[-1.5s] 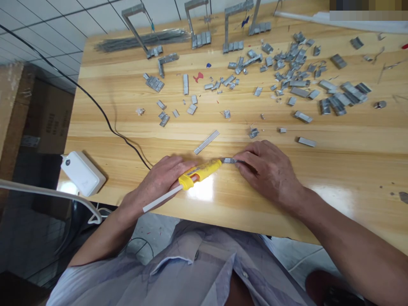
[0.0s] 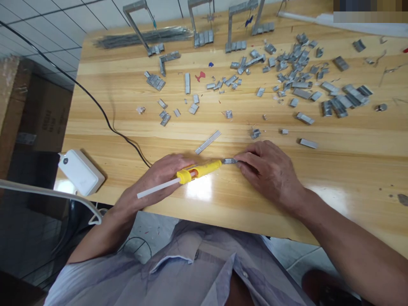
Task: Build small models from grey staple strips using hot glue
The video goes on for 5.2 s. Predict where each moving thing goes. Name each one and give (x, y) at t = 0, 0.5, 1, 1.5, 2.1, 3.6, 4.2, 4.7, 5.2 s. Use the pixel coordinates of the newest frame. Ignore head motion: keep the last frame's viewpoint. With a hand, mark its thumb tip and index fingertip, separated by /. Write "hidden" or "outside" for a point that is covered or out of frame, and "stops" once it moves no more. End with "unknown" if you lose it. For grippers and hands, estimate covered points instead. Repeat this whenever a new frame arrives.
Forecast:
left hand: (188, 179)/(197, 168) (186, 181)/(197, 168) (186, 182)/(197, 168) (187, 181)/(196, 169) (191, 176)/(194, 171) (192, 176)/(193, 174) (192, 175)/(190, 175) (192, 176)/(193, 175) (194, 175)/(194, 174)

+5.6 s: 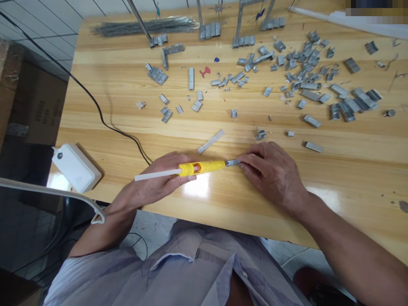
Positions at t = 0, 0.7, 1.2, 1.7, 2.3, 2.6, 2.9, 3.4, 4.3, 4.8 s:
yellow hot glue gun: (201, 167) (202, 171) (202, 171) (201, 168) (193, 160) (186, 141) (186, 138) (185, 142) (181, 141) (181, 141)
left hand: (194, 176)/(194, 174) (190, 179)/(197, 171) (191, 180)/(197, 172) (195, 177)/(194, 176) (188, 171)/(188, 168) (178, 158)/(184, 141) (172, 152)/(182, 135) (175, 158)/(182, 144) (225, 166)/(221, 166) (225, 166)/(222, 166)
right hand: (242, 162)/(238, 160) (242, 162)/(238, 161) (242, 162)/(238, 160) (242, 162)/(237, 161) (242, 162)/(238, 161) (242, 162)/(238, 162) (243, 162)/(238, 162) (244, 166)/(239, 163) (234, 166)/(233, 168) (234, 165)/(234, 168)

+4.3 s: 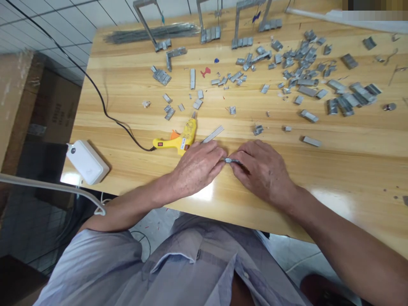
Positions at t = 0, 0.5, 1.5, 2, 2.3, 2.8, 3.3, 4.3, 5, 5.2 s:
small grey staple piece: (288, 128) (288, 128) (288, 128) (288, 129) (288, 129) (263, 143) (236, 158) (327, 111) (248, 150) (236, 156)
left hand: (224, 160)/(221, 161) (224, 160)/(222, 161) (224, 163)/(223, 159) (223, 159)/(223, 153) (209, 148)/(215, 153) (207, 149)/(213, 150) (213, 154)/(215, 156) (213, 156)/(213, 162) (236, 164)/(239, 146) (235, 161)/(237, 157)
right hand: (233, 160)/(232, 163) (233, 160)/(232, 162) (232, 161)/(231, 162) (256, 147)/(255, 144) (297, 127)/(300, 132) (290, 129)/(294, 132) (240, 157)/(238, 157) (303, 128)/(299, 114) (247, 157)/(238, 154) (240, 160)/(233, 156)

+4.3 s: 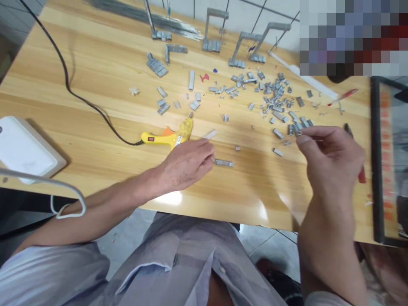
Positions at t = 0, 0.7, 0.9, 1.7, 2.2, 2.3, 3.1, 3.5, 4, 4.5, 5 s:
small grey staple piece: (298, 133) (241, 154) (229, 158) (226, 151) (231, 159) (231, 159) hidden hidden hidden hidden hidden
left hand: (209, 156)/(208, 163) (229, 165)/(234, 150) (227, 163)/(230, 159) (226, 155)/(228, 151) (229, 161)/(230, 156) (229, 160)/(229, 156) (212, 163)/(214, 159) (212, 164)/(213, 162) stops
right hand: (284, 141)/(280, 131) (239, 160)/(232, 157) (233, 162)/(228, 158) (268, 148)/(268, 142) (231, 160)/(232, 158) (231, 161)/(232, 158) (239, 150)/(237, 145) (225, 163)/(226, 160) (222, 162)/(222, 164) stops

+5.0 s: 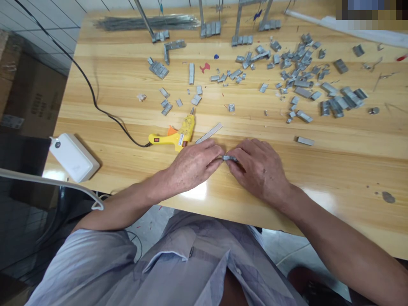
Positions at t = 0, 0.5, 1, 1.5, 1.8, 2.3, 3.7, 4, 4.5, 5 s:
left hand: (220, 159)/(218, 160) (220, 158)/(219, 159) (220, 158)/(220, 159) (220, 158)/(221, 159) (220, 157)/(221, 159) (220, 158)/(220, 159) (219, 156)/(222, 153) (201, 142)/(203, 153) (160, 143)/(169, 133) (166, 145)/(174, 127)
right hand: (229, 158)/(230, 159) (229, 159)/(230, 159) (229, 157)/(230, 160) (229, 157)/(230, 161) (229, 157)/(230, 160) (229, 157)/(230, 159) (259, 133)/(255, 134) (268, 135)/(263, 133) (248, 148)/(248, 146) (248, 147)/(245, 147)

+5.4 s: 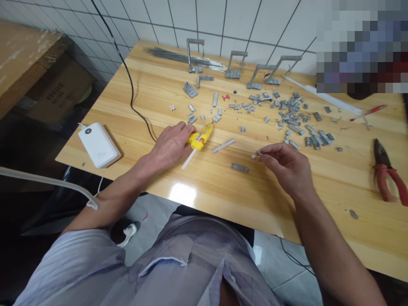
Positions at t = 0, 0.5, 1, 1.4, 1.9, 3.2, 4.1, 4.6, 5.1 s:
yellow hot glue gun: (201, 138) (221, 115) (227, 138) (227, 143) (229, 144) (230, 147) stops
small dark grey staple chunk: (254, 156) (264, 137) stops
left hand: (188, 142)/(194, 134) (211, 124)/(210, 125) (222, 145)/(221, 144) (224, 147)/(222, 147) (224, 147)/(226, 146) (226, 150)/(227, 147) stops
right hand: (261, 155)/(261, 152) (266, 134)/(261, 137) (260, 136)/(259, 141) stops

